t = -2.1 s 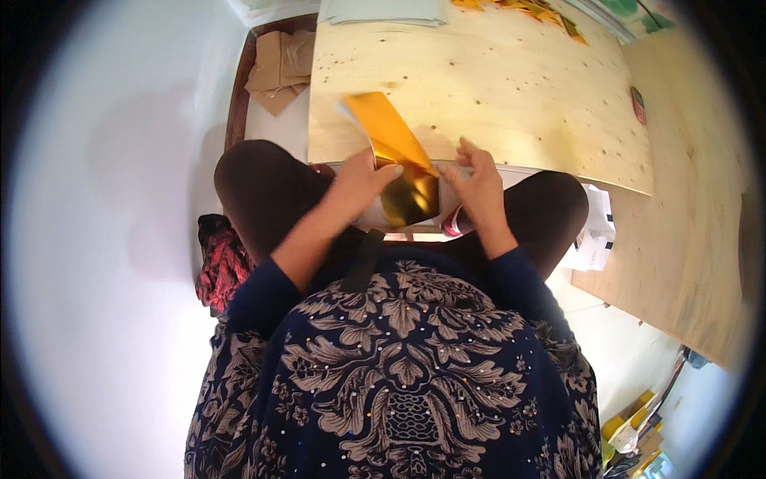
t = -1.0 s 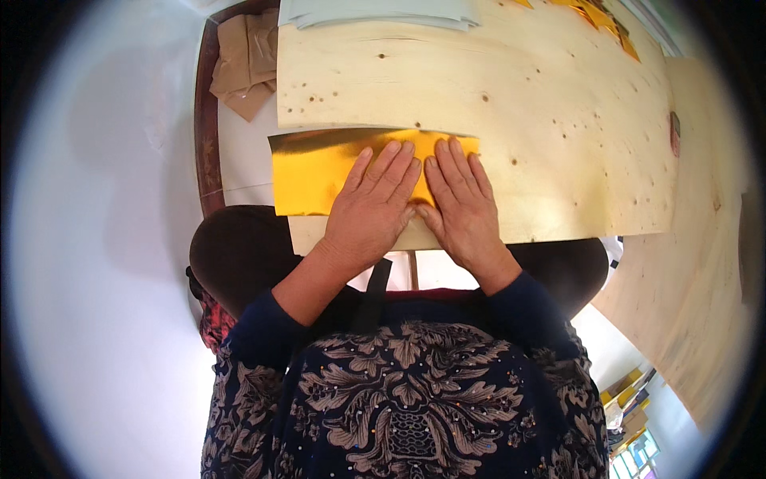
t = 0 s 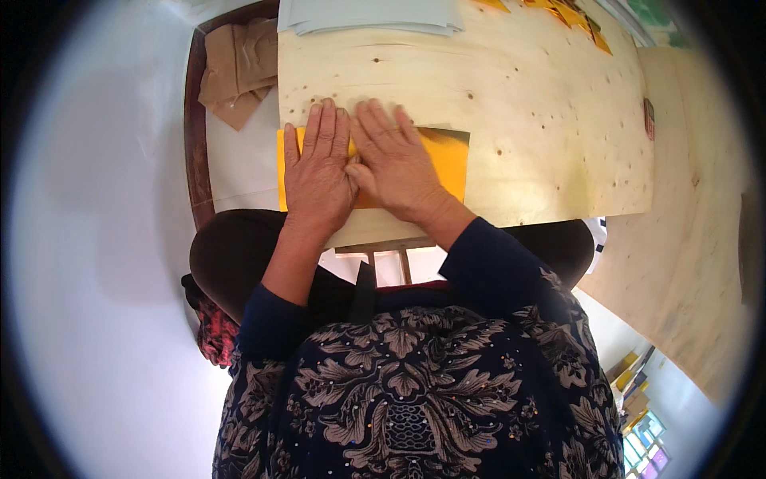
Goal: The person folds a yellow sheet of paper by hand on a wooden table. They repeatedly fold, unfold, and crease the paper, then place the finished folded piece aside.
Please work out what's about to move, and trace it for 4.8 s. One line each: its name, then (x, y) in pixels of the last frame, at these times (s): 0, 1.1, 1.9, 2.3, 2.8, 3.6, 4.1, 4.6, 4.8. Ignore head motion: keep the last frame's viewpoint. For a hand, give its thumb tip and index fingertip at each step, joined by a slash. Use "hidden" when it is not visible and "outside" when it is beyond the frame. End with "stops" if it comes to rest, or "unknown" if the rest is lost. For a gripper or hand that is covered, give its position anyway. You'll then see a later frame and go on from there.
shiny gold foil paper sheet: (372, 166) (377, 159) (378, 154) (376, 156) (381, 159) (374, 158) (374, 158) (386, 169) (397, 172)
left hand: (355, 157)/(344, 111) (396, 191)/(368, 139) (410, 236)/(399, 194) (403, 238)/(393, 196) (392, 239)/(386, 196) (342, 149)/(309, 112) (331, 149)/(304, 113) (412, 219)/(420, 168) (397, 225)/(414, 176)
right hand: (347, 170)/(349, 120) (381, 165)/(382, 117) (337, 140)/(337, 105) (369, 81)/(388, 38) (407, 167)/(422, 121) (415, 167)/(431, 122) (385, 165)/(401, 120) (431, 182)/(457, 148) (438, 190)/(456, 156)

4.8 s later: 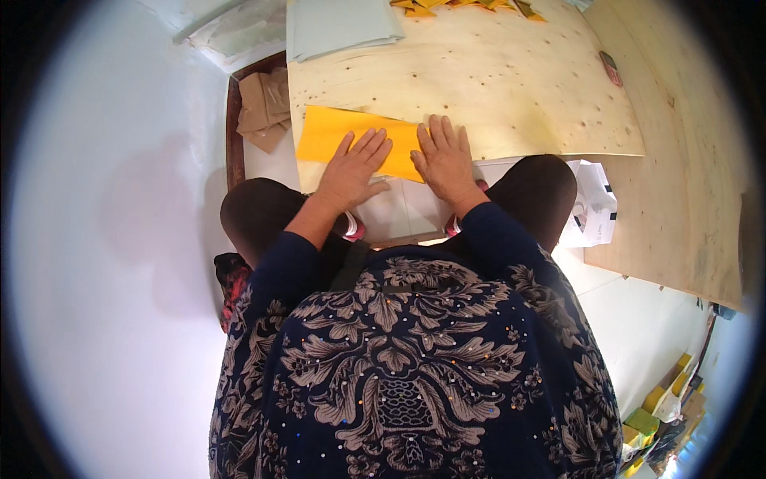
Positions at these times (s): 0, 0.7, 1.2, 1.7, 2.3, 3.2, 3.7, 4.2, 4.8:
shiny gold foil paper sheet: (377, 143) (363, 140) (358, 137) (358, 141) (359, 142) (371, 137) (362, 154) (382, 155) (389, 150)
left hand: (385, 187)/(389, 142) (395, 179)/(394, 172) (383, 148)/(378, 153) (378, 142)/(373, 146) (377, 147)/(371, 149) (378, 145)/(375, 124) (383, 150)/(379, 131) (425, 141)/(418, 136) (426, 130)/(421, 129)
right hand: (413, 153)/(421, 125) (422, 163)/(418, 138) (428, 156)/(428, 147) (429, 154)/(434, 149) (435, 179)/(423, 152) (457, 168)/(456, 163) (410, 186)/(404, 202) (437, 189)/(439, 191) (445, 129)/(439, 129)

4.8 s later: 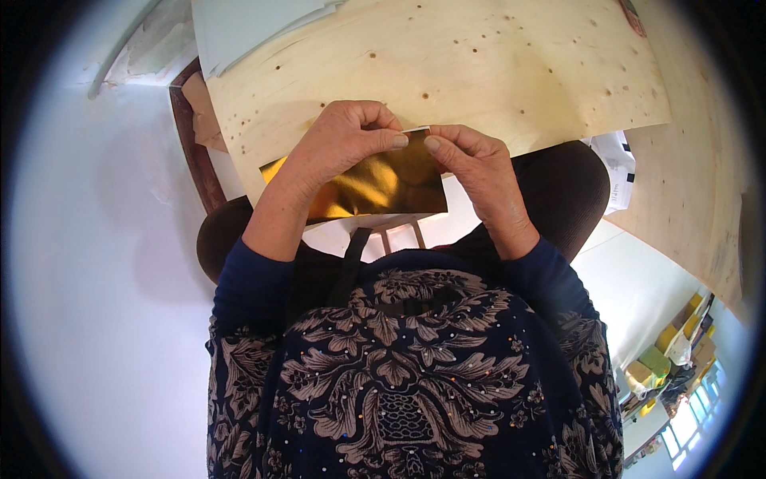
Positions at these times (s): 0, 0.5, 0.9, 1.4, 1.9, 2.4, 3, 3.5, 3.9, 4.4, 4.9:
shiny gold foil paper sheet: (357, 182) (358, 184) (354, 182) (343, 163) (333, 168) (335, 162) stops
left hand: (402, 142)/(395, 138) (402, 140)/(395, 137) (395, 136)/(386, 135) (307, 140)/(296, 139) (387, 159)/(382, 122) (393, 151)/(378, 110) (431, 209)/(430, 162) (431, 213)/(427, 167) (439, 214)/(427, 163) (432, 215)/(432, 162) (427, 216)/(430, 164)
right hand: (427, 142)/(420, 135) (423, 140)/(418, 133) (415, 133)/(411, 123) (402, 102)/(404, 95) (398, 105)/(408, 91) (398, 102)/(407, 96) (396, 102)/(408, 81) (397, 99)/(412, 81) stops

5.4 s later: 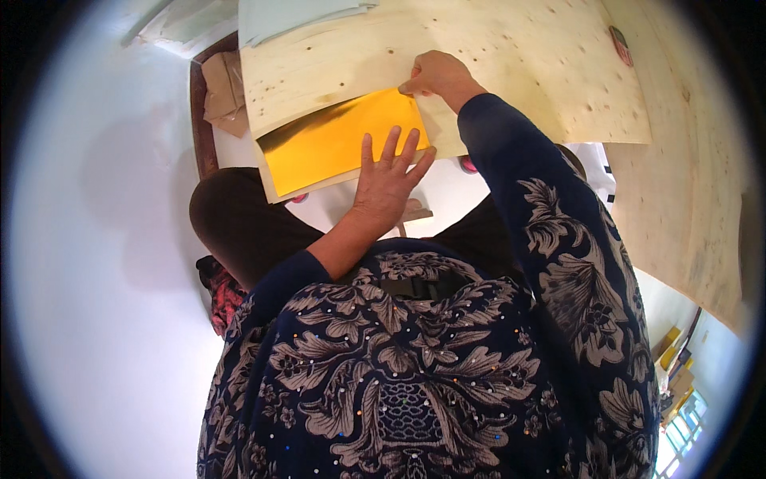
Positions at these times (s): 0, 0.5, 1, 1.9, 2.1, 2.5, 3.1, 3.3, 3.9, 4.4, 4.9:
shiny gold foil paper sheet: (343, 141) (346, 139) (343, 138) (337, 144) (337, 144) (335, 144) (327, 124) (326, 127) (324, 130) (330, 121) (331, 122)
left hand: (420, 198)/(433, 152) (348, 148)/(321, 113) (378, 133)/(368, 96) (388, 150)/(397, 107) (387, 149)/(397, 107) (401, 183)/(410, 140) (359, 134)/(356, 137) (356, 125)/(351, 128) (348, 128)/(344, 132) (349, 128)/(348, 132) (352, 145)/(349, 146)
right hand: (404, 92)/(421, 87) (409, 94)/(422, 88) (408, 94)/(421, 89) (420, 87)/(431, 87) (431, 111)/(412, 98) (427, 123)/(406, 110) (428, 137)/(417, 121) (421, 133)/(417, 120) (423, 158)/(408, 134) (429, 147)/(415, 123) (429, 138)/(418, 129)

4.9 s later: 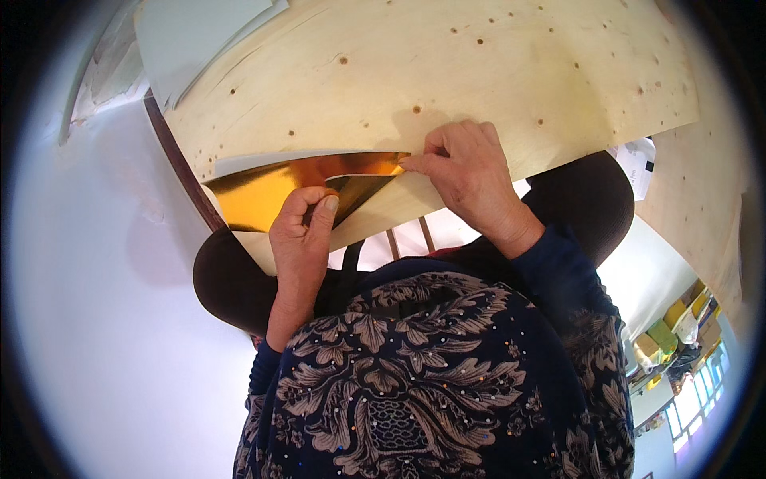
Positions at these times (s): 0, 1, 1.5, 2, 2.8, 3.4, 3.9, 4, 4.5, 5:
left hand: (333, 200)/(330, 199) (337, 196)/(328, 195) (320, 172)/(314, 175) (322, 174)/(315, 173) (325, 174)/(318, 174) (322, 175)/(315, 175) (320, 168)/(312, 173) (321, 167)/(314, 172) (325, 164)/(313, 174) (328, 165)/(325, 152)
right hand: (428, 171)/(411, 163) (436, 173)/(416, 157) (441, 170)/(414, 149) (440, 181)/(412, 149) (433, 193)/(400, 162) (431, 192)/(400, 157) (434, 187)/(400, 154) (437, 185)/(401, 152) (434, 185)/(403, 152) (439, 178)/(403, 150)

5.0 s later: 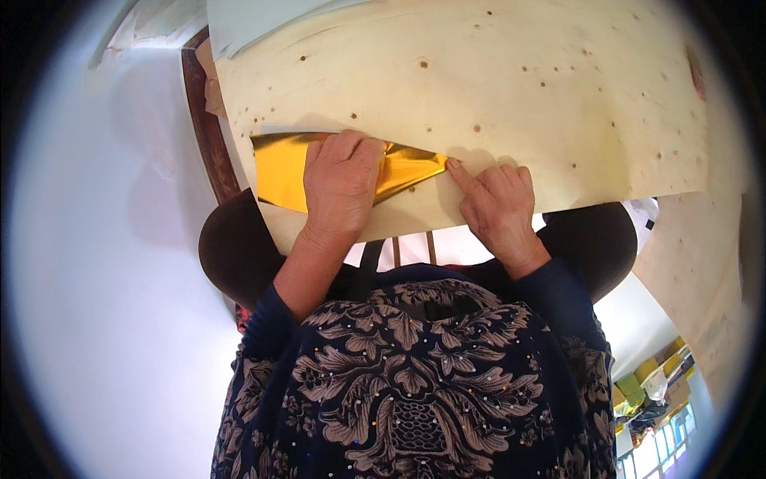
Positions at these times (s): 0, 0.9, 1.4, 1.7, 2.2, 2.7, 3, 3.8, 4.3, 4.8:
shiny gold foil paper sheet: (341, 170) (338, 160) (342, 150) (343, 147) (340, 145) (334, 147) (336, 148) (350, 151) (347, 150) (342, 148)
left hand: (376, 156)/(376, 144) (406, 202)/(387, 150) (417, 197)/(398, 140) (429, 203)/(407, 151) (389, 234)/(370, 196) (360, 212)/(348, 193) (412, 217)/(400, 170) (414, 222)/(402, 176) (408, 219)/(402, 177) (383, 223)/(379, 190)
right hand: (474, 195)/(451, 161) (470, 186)/(454, 156) (396, 135)/(392, 127) (398, 125)/(396, 117) (394, 129)/(398, 116) (393, 127)/(396, 114) (393, 129)/(395, 115) (431, 82)/(451, 39) (353, 106)/(365, 62) (394, 83)/(406, 39)

